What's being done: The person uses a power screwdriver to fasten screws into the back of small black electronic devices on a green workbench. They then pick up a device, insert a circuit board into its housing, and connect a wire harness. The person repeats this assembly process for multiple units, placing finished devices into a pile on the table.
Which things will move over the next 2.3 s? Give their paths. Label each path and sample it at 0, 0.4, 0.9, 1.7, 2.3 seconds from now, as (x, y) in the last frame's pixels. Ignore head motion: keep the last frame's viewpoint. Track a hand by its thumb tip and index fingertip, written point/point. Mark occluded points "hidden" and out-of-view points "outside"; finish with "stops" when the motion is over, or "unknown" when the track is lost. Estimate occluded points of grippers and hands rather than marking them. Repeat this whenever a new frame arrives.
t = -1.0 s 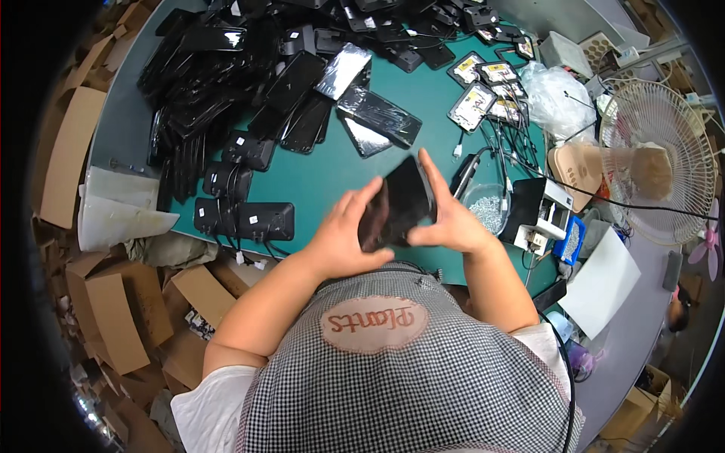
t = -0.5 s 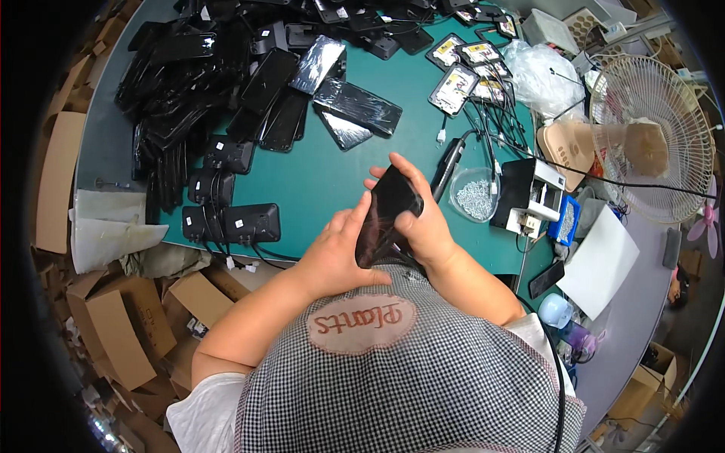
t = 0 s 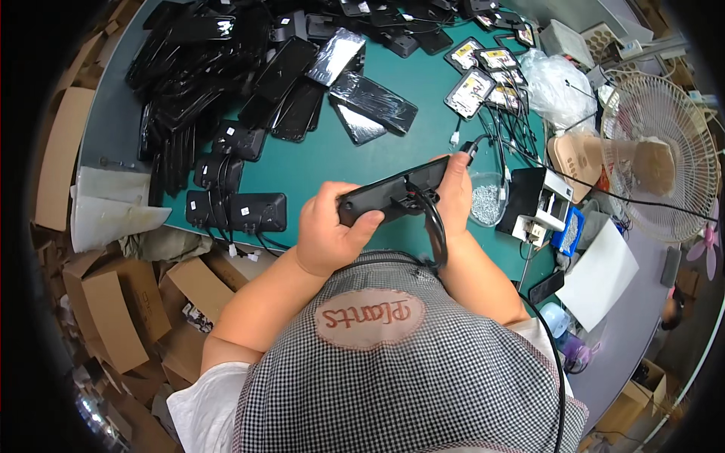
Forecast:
black device with attached cable: (394, 190) (331, 179) (281, 176) stops
small display module with wire harness: (469, 93) (469, 93) (469, 93) (468, 89) (497, 75)
left hand: (386, 216)/(356, 192) (338, 203)/(334, 201) (260, 233)/(257, 227) (301, 209)/(288, 177) (300, 204)/(289, 174)
right hand: (460, 153)/(428, 167) (348, 170)/(371, 133) (293, 172)/(284, 158) (458, 121)/(467, 87) (507, 89)/(512, 84)

